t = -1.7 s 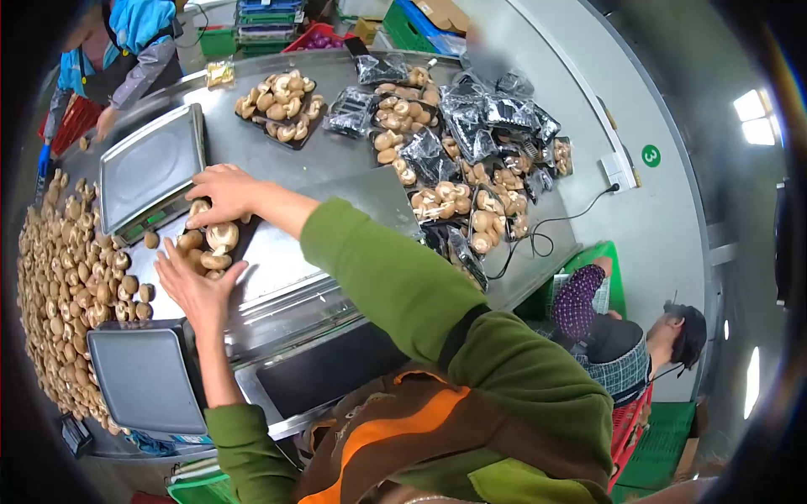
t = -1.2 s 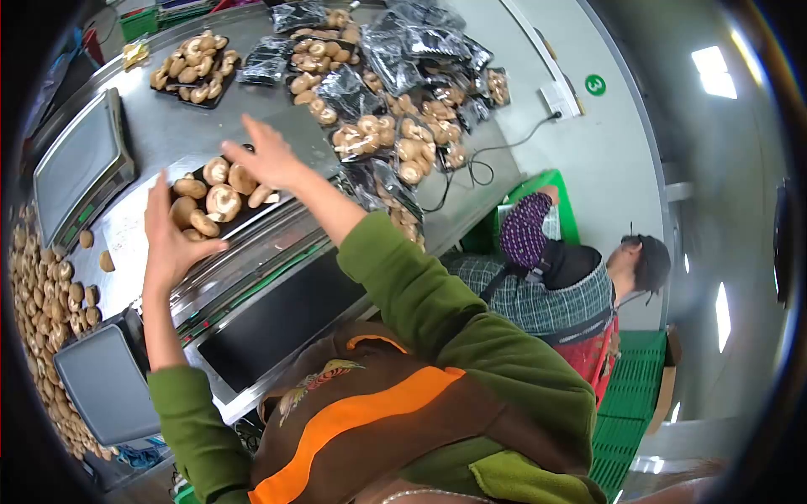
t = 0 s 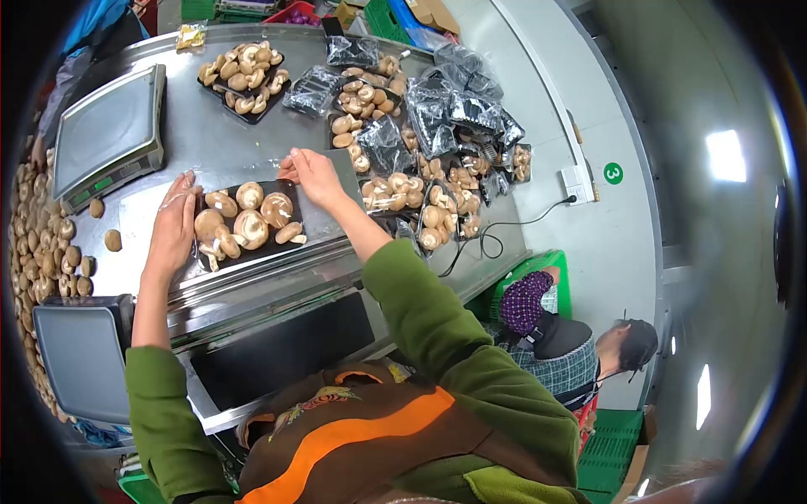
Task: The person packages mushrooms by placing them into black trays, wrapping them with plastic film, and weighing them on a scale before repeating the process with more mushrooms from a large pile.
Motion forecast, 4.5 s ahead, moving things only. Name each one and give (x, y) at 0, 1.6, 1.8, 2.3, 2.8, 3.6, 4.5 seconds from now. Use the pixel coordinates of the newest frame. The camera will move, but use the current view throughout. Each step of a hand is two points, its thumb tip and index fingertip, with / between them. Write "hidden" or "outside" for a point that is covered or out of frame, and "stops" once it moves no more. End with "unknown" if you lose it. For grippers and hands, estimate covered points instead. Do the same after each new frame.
black tray of mushrooms: (248, 223) (318, 365) (307, 358) (319, 450) (444, 266) (441, 220) (441, 220)
black tray of mushrooms: (240, 67) (240, 67) (240, 67) (240, 67) (240, 67) (240, 67) (245, 170)
clear plastic wrapping film: (246, 183) (332, 366) (322, 361) hidden hidden hidden hidden
left hand: (193, 197)/(194, 182) (259, 343)/(249, 354) (282, 332)/(277, 336) (357, 427)/(378, 406) (375, 367)/(380, 362) (218, 88)/(218, 95) (194, 172)/(194, 168)
right hand: (292, 149)/(283, 166) (393, 349)/(393, 356) (358, 352)/(354, 351) (390, 408)/(371, 395) (481, 305)/(468, 295) (293, 50)/(292, 50) (301, 170)/(306, 166)

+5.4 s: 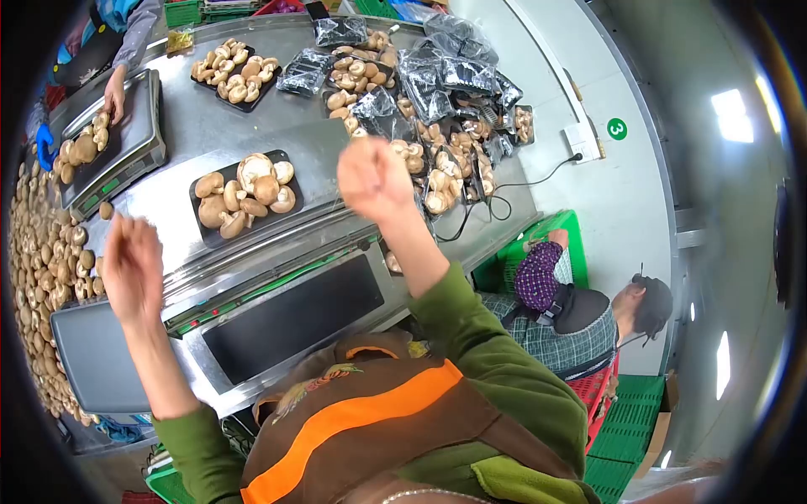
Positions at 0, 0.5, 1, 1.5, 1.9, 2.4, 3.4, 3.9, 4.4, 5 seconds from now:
black tray of mushrooms: (246, 195) (246, 198) (258, 219) (318, 328) (327, 323) (358, 411) hidden hidden hidden hidden
black tray of mushrooms: (83, 146) (83, 146) (83, 146) (83, 146) (83, 146) (83, 146) (83, 146) (170, 211) (245, 198) (245, 198)
clear plastic wrapping film: (246, 233) (245, 190) (256, 224) (313, 322) (322, 318) hidden hidden (233, 263) (233, 263) (259, 266)
left hand: (118, 220)/(134, 222) (192, 177)/(195, 181) (174, 232)/(187, 240) (249, 329)/(249, 346) (285, 297)/(283, 298) (425, 418)/(426, 373) (215, 308)/(192, 294) (179, 216)/(123, 199) (188, 250)/(152, 224) (166, 282)/(169, 304)
right hand: (369, 141)/(378, 170) (279, 140)/(289, 153) (328, 186)/(324, 204) (380, 306)/(381, 315) (383, 303)/(383, 309) (348, 376)/(338, 371) (331, 139)/(318, 146) (146, 196)/(149, 169) (317, 168)/(327, 155) (352, 205)/(369, 222)

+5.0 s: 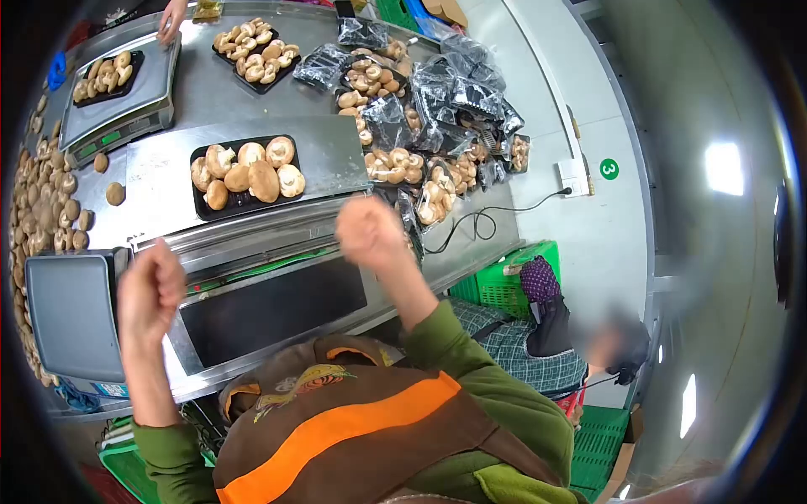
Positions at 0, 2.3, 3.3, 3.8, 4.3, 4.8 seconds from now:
black tray of mushrooms: (247, 175) (367, 370) (483, 193) hidden hidden hidden
black tray of mushrooms: (269, 63) (269, 63) (269, 63) (269, 63) (260, 62) (247, 160)
left hand: (157, 241)/(157, 265) (299, 343)/(302, 330) (346, 241)/(347, 230) (236, 64)/(229, 80) (236, 53)/(234, 70) (190, 146)/(189, 158)
right hand: (358, 199)/(372, 218) (393, 379)/(381, 374) (454, 217)/(426, 208) (301, 36)/(302, 45) (283, 42)/(290, 49) (299, 142)/(296, 146)

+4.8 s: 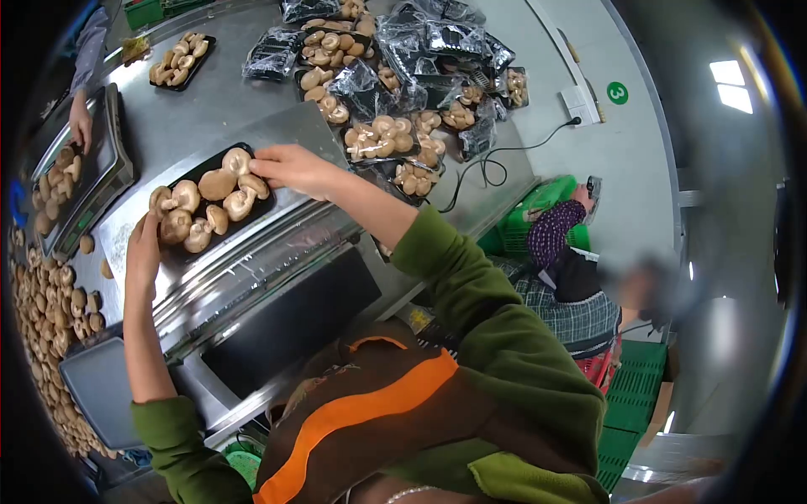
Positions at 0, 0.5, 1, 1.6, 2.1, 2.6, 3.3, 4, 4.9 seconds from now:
black tray of mushrooms: (211, 199) (215, 212) (215, 212) (210, 217) (287, 331) (331, 339) (369, 439) (456, 237) hidden
black tray of mushrooms: (57, 189) (57, 189) (57, 189) (57, 189) (57, 189) (57, 189) (57, 189) (57, 189) (180, 206)
clear plastic wrapping film: hidden (247, 271) (205, 170) (217, 214) (281, 317) (325, 330) hidden hidden (244, 261)
left hand: (149, 212)/(157, 217) (177, 317)/(182, 337) (161, 186)/(158, 182) (153, 252)/(169, 264) (223, 354)/(234, 372) (253, 338)/(248, 350) (377, 445)/(381, 409) (363, 365)/(362, 352) (192, 248)/(132, 207)
right hand: (254, 164)/(256, 164) (315, 227)/(329, 239) (236, 117)/(230, 133) (267, 164)/(265, 180) (353, 288)/(350, 302) (397, 302)/(403, 310) (353, 393)/(337, 383) (475, 265)/(449, 256) (156, 213)/(158, 175)

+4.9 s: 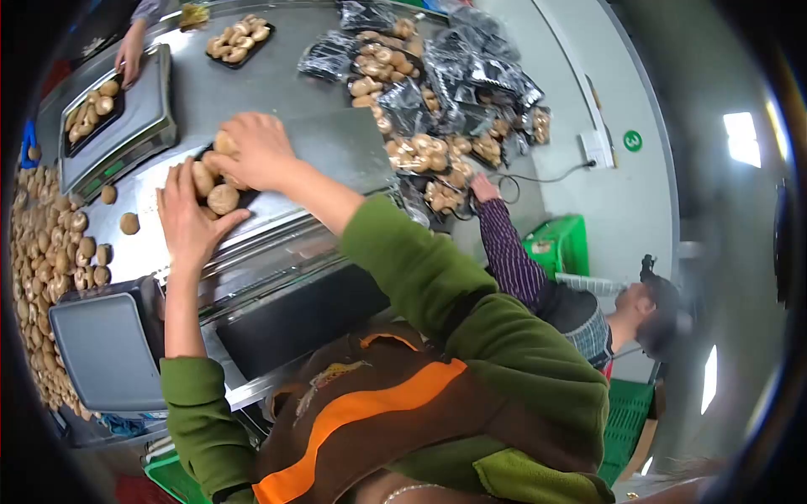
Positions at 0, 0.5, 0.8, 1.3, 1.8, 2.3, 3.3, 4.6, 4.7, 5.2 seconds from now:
black tray of mushrooms: (224, 176) (269, 184) (269, 184) (269, 184) (270, 188) (315, 302) (372, 371) hidden hidden hidden
black tray of mushrooms: (93, 112) (93, 112) (93, 112) (93, 112) (93, 112) (93, 112) (93, 112) (170, 179) (171, 180) (262, 183)
clear plastic wrapping film: (271, 246) (271, 246) (281, 244) (265, 149) (267, 190) (301, 288) hidden hidden hidden hidden
left hand: (240, 215)/(188, 159) (192, 277)/(170, 278) (211, 283)/(208, 305) (194, 142)/(202, 142) (200, 196)/(208, 198) (239, 313)/(246, 328) (341, 339)/(339, 327) (180, 205)/(111, 186) (180, 201)/(115, 180) (278, 220)/(241, 153)
right hand: (210, 172)/(218, 137) (369, 215)/(382, 206) (364, 224)/(373, 236) (343, 85)/(324, 93) (326, 147)/(321, 168) (396, 263)/(386, 282) (394, 377)/(382, 371) (144, 145)/(153, 122) (139, 154)/(147, 128) (266, 176)/(280, 134)

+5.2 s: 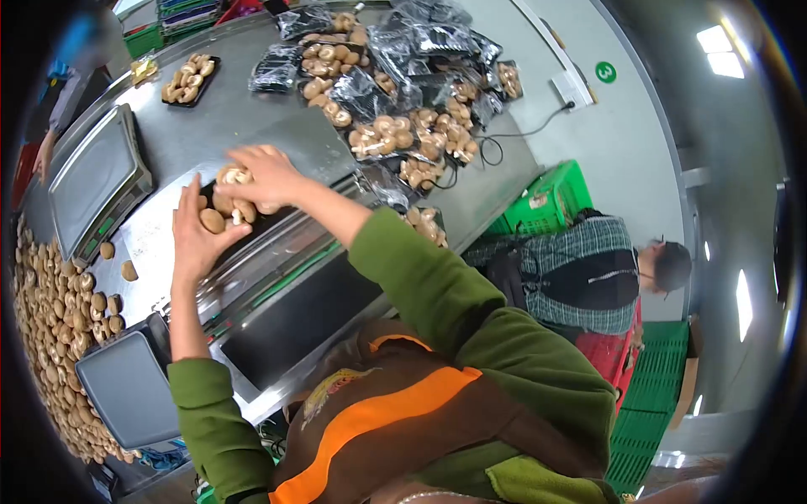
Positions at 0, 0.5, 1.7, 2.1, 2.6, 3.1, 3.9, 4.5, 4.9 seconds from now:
black tray of mushrooms: (231, 202) (232, 202) (235, 202) (239, 213) (314, 310) (345, 312) (404, 376) hidden hidden
clear plastic wrapping film: hidden (260, 256) (230, 201) (238, 220) (318, 308) hidden hidden hidden hidden
left hand: (244, 229)/(199, 179) (204, 297)/(193, 312) (208, 237)/(178, 210) (177, 249)/(187, 252) (248, 333)/(255, 349) (301, 301)/(298, 299) (413, 351)/(420, 340) (275, 292)/(274, 278) (156, 114)/(156, 116)
right hand: (224, 193)/(231, 152) (315, 218)/(330, 215) (245, 141)/(257, 159) (292, 166)/(292, 181) (369, 266)/(379, 277) (385, 292)/(380, 296) (450, 361)/(428, 335) (359, 97)/(332, 107) (230, 66)/(233, 63)

